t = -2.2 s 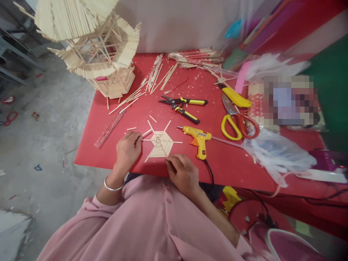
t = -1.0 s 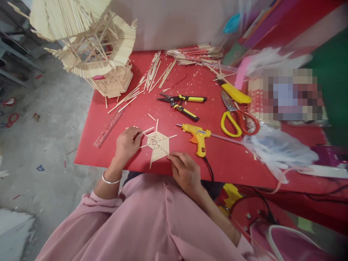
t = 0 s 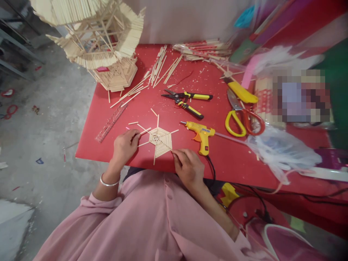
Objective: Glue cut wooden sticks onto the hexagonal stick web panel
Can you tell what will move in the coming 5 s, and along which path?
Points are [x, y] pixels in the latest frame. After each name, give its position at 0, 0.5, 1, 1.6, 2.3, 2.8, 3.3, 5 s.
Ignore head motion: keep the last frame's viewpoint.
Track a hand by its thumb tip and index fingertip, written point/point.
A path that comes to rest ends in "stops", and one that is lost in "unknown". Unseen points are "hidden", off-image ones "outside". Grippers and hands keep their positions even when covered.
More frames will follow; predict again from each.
yellow hot glue gun: [202, 133] [202, 133] [202, 133] [202, 132] [199, 122] [198, 119] [194, 121] [187, 126]
long wooden stick: [144, 131] [142, 131] [139, 123] [134, 115] [133, 114] hidden hidden hidden
left hand: [138, 135]/[140, 137] [137, 134]/[140, 134] [134, 127]/[137, 128] [130, 117]/[133, 119] [130, 115]/[132, 116] [140, 105]/[143, 107] [142, 109]/[144, 112] [157, 84]/[159, 83]
right hand: [175, 154]/[172, 152] [170, 157]/[169, 158] [167, 158]/[166, 157] [201, 143]/[207, 134] [196, 134]/[199, 130] [191, 131]/[196, 131] [188, 132]/[193, 131] [193, 139]/[196, 133]

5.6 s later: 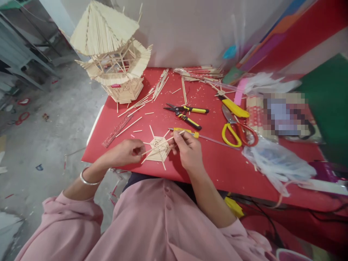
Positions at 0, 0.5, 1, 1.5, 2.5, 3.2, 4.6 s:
black and yellow snips: [184, 112] [184, 112] [184, 112] [184, 112] [188, 112] [177, 127] [172, 132]
long wooden stick: [155, 147] [134, 149] [133, 149] [133, 150] [136, 148] stops
left hand: [143, 156]/[145, 158] [138, 147]/[141, 149] [141, 144]/[144, 145] [144, 143]/[142, 147] [147, 143]/[149, 146] [148, 143]/[149, 147] [150, 143]/[149, 147]
right hand: [173, 131]/[170, 138] [178, 154]/[178, 147] [172, 157]/[176, 162] [183, 150]/[184, 149] [191, 120]/[200, 111] [173, 146]/[171, 138] [168, 151]/[164, 139]

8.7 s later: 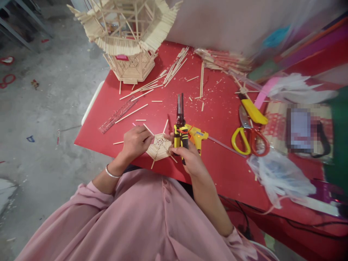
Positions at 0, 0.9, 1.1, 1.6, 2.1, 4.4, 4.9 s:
black and yellow snips: [181, 129] [181, 130] [182, 131] [173, 143] [180, 147] [222, 126] [199, 111]
long wooden stick: [138, 138] [137, 139] [137, 138] [161, 148] hidden [163, 120] [134, 114]
left hand: [152, 134]/[150, 139] [153, 134]/[149, 139] [151, 132]/[149, 137] [156, 124]/[151, 132] [178, 133]/[171, 139] [169, 111]/[169, 112] [152, 114]/[154, 118]
right hand: [172, 148]/[169, 136] [171, 148]/[169, 135] [173, 149]/[171, 139] [174, 164]/[176, 141] [181, 166]/[187, 143] [210, 149]/[203, 138] [205, 124]/[205, 121]

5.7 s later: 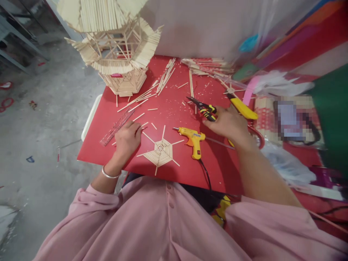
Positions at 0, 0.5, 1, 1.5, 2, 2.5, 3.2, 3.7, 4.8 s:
yellow hot glue gun: [194, 137] [194, 137] [194, 137] [194, 137] [194, 137] [194, 137] [194, 137] [194, 137] [202, 138]
scissors with yellow and red handles: [251, 135] [251, 135] [251, 135] [240, 127] [204, 135] [189, 116] [187, 108] [244, 116] [246, 134]
long wooden stick: [130, 133] [117, 138] stops
short cut wooden stick piece: [154, 125] [154, 125] [166, 123] [176, 125] [181, 113] [168, 90] [168, 88] [164, 105] [156, 138]
left hand: [139, 127]/[142, 129] [147, 125]/[150, 129] [160, 122]/[161, 123] [173, 127]/[172, 126] [176, 115]/[176, 115] [168, 99]/[170, 97] [168, 94]/[168, 96] [164, 109]/[161, 109] [155, 138]/[155, 139]
right hand: [202, 120]/[212, 113] [204, 131]/[206, 127] [227, 129]/[228, 126] [234, 135]/[246, 128] [191, 133]/[197, 117] [178, 115]/[181, 102] [175, 108]/[178, 108] [230, 116]/[239, 114] [196, 150]/[198, 150]

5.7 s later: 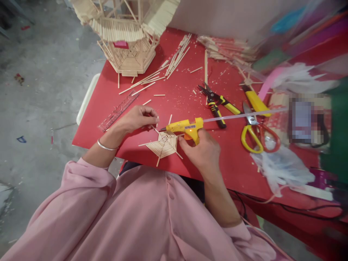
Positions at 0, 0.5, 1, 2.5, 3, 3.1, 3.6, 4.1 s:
yellow hot glue gun: [189, 128] [184, 124] [185, 122] [181, 122] [180, 122] [181, 122] [186, 123] [191, 122]
right hand: [181, 136]/[190, 137] [185, 136]/[190, 133] [179, 131]/[191, 131] [185, 133]/[190, 130] [186, 132]/[190, 130] [186, 132]/[191, 130] [191, 134]/[195, 133] [195, 132]/[200, 132]

